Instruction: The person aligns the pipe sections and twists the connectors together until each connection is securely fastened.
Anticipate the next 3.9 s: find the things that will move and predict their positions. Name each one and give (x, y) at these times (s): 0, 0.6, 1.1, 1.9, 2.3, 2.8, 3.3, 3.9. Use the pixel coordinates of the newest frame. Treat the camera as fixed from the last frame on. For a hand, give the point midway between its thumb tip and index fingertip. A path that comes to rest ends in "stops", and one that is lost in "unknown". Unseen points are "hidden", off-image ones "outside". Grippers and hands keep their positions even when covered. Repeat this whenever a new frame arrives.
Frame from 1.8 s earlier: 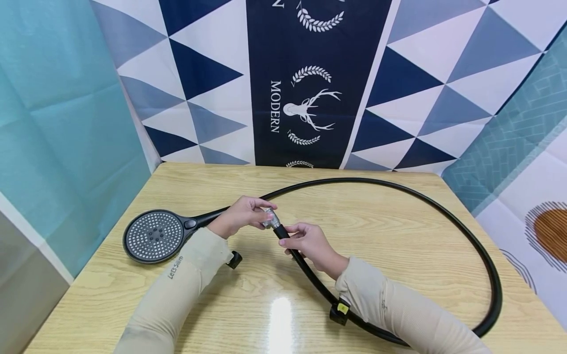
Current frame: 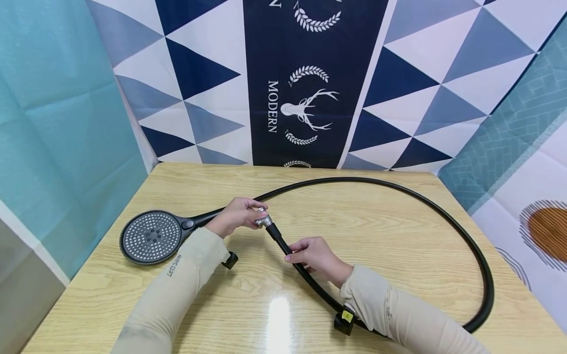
black shower hose: (276, 234) (273, 232) (272, 235) (272, 238) (273, 240) (272, 242) (271, 245) (270, 248)
silver metal pipe fitting: (265, 219) (263, 217) (263, 221) (262, 225) (263, 226) (262, 229) (262, 232) (261, 236)
left hand: (277, 211) (275, 208) (275, 214) (273, 218) (275, 220) (273, 224) (273, 227) (272, 231)
right hand: (296, 255) (292, 253) (290, 257) (291, 260) (292, 261) (291, 262) (291, 264) (291, 270)

